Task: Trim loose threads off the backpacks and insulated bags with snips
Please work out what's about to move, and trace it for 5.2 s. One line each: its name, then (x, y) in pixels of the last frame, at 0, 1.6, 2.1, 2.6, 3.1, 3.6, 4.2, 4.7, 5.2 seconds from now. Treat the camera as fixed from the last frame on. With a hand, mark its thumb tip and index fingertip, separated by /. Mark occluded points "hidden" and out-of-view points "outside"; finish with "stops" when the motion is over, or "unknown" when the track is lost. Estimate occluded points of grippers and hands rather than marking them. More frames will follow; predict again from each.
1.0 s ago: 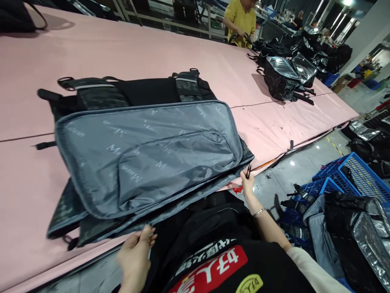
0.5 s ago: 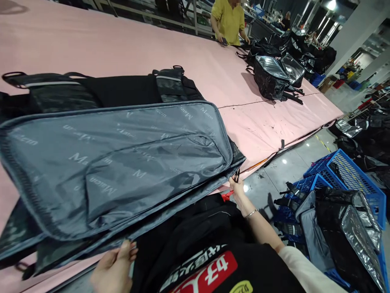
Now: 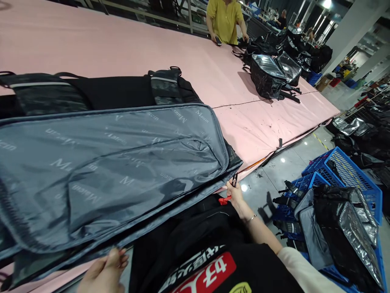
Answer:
black and grey camouflage backpack: (110, 171) (115, 167) (115, 170) (118, 169) (112, 171) stops
black thread snips with red ribbon: (234, 181) (211, 180) (212, 183) (213, 186) (198, 191) (197, 197) (192, 194) (185, 197) (193, 203)
left hand: (127, 249)/(122, 257) (170, 208)/(180, 212) (156, 202)/(148, 183) (167, 204)/(166, 209) (169, 211)/(168, 211) (166, 212)/(169, 209) (165, 214)/(168, 210) (165, 212)/(168, 209) (149, 210)/(163, 212)
right hand: (226, 181)/(231, 185) (198, 180)/(199, 188) unknown

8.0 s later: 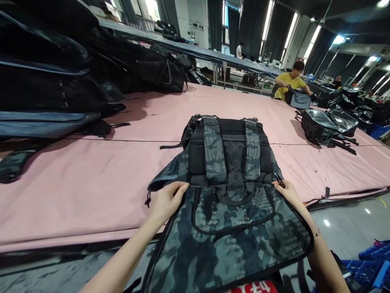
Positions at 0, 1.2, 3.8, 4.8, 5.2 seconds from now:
black and grey camouflage backpack: (227, 191) (227, 191) (227, 162) stops
black thread snips with red ribbon: (279, 181) hidden (274, 196) (301, 200) (296, 201)
left hand: (187, 185)/(187, 188) (190, 209)/(193, 211) (239, 216)/(248, 200) unknown

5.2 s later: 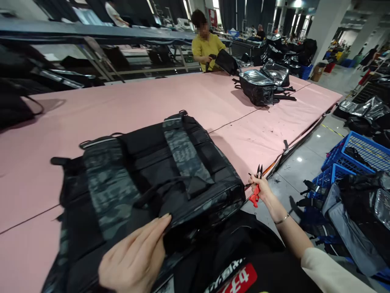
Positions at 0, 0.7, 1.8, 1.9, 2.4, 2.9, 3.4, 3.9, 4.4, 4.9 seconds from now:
black and grey camouflage backpack: (149, 191) (144, 196) (148, 195) (153, 198) (138, 193) (139, 191) (140, 209) (137, 203) stops
black thread snips with red ribbon: (259, 173) (234, 197) (234, 191) (238, 184) (226, 192) (215, 180) (223, 176) (202, 206) (162, 245) (149, 253)
right hand: (250, 176)/(253, 181) (225, 202)/(227, 198) (226, 194)/(230, 191) (228, 188)/(232, 185) (214, 193)/(214, 182) (203, 180)/(209, 187) (210, 178)/(209, 190) (187, 211)/(187, 218) (168, 242)/(163, 241) (160, 246)/(159, 248)

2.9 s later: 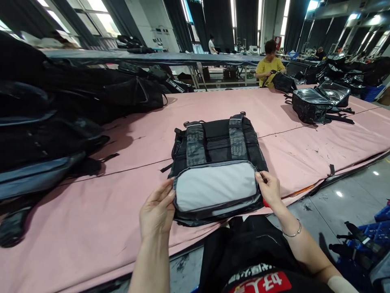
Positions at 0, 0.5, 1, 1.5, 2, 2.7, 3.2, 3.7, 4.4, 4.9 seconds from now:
black and grey camouflage backpack: (216, 167) (216, 179) (215, 174) (215, 173) (213, 173) (214, 174) (214, 174) (214, 175) (215, 175) (212, 172)
black thread snips with red ribbon: (264, 178) (273, 177) (252, 195) (222, 211) (213, 213) (222, 209) (218, 210) (218, 212) (218, 212) (246, 196)
left hand: (177, 191)/(169, 183) (168, 203)/(173, 201) (205, 212)/(213, 201) (216, 219)/(219, 216) (217, 220)/(220, 219) (211, 222)/(211, 214) (213, 223)/(212, 215) (213, 223)/(212, 215) (215, 222)/(214, 215) (209, 224)/(201, 215)
right hand: (256, 174)/(257, 183) (263, 174)/(258, 184) (242, 194)/(239, 200) (226, 211)/(223, 209) (219, 212)/(218, 212) (224, 210)/(223, 207) (223, 209)/(224, 210) (223, 212)/(222, 210) (222, 212)/(221, 209) (239, 198)/(238, 194)

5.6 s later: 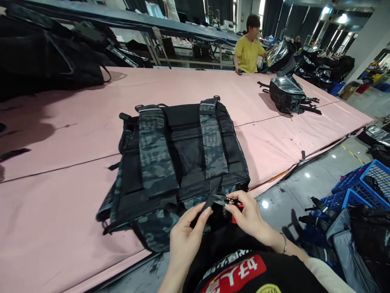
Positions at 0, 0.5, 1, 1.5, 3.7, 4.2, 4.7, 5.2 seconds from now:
black and grey camouflage backpack: (178, 167) (178, 167) (177, 168) (176, 169) (121, 179) (166, 165) (166, 167) (162, 174)
black thread snips with red ribbon: (228, 202) (224, 200) (219, 202) (219, 194) (208, 190) (247, 173) (236, 182) (221, 190)
left hand: (210, 210)/(209, 204) (210, 212)/(205, 206) (211, 217)/(214, 216) (206, 214)/(203, 206) unknown
right hand: (228, 206)/(227, 199) (229, 203)/(227, 200) (209, 204)/(216, 208) (211, 202)/(214, 200) (196, 196)/(196, 190) (239, 172)/(239, 168) (232, 174)/(234, 183) (214, 190)/(213, 198)

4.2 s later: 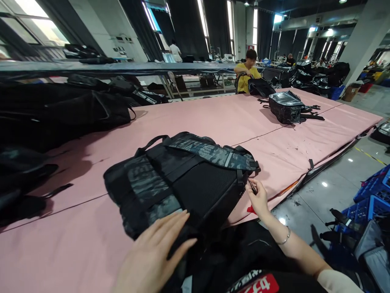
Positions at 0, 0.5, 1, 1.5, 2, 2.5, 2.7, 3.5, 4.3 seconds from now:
black and grey camouflage backpack: (180, 187) (180, 189) (176, 196) (177, 197) (180, 194) (176, 195) (176, 194) (175, 192) (180, 190)
black thread snips with red ribbon: (253, 187) (243, 197) (228, 206) (227, 201) (233, 202) (233, 195) (226, 203) (206, 209) (221, 217)
left hand: (186, 239)/(187, 216) (160, 233)/(168, 224) (191, 239)/(195, 236) (208, 235)/(212, 234) (186, 231)/(195, 220) (193, 244)/(187, 220) (213, 223)/(212, 206) (194, 222)/(194, 211) (177, 213)/(179, 208)
right hand: (245, 186)/(246, 183) (238, 190)/(241, 198) (221, 207)/(222, 214) (215, 207)/(222, 208) (221, 203)/(230, 205) (221, 202)/(230, 203) (213, 210)/(221, 211) (213, 211)/(207, 207) (222, 224)/(219, 218)

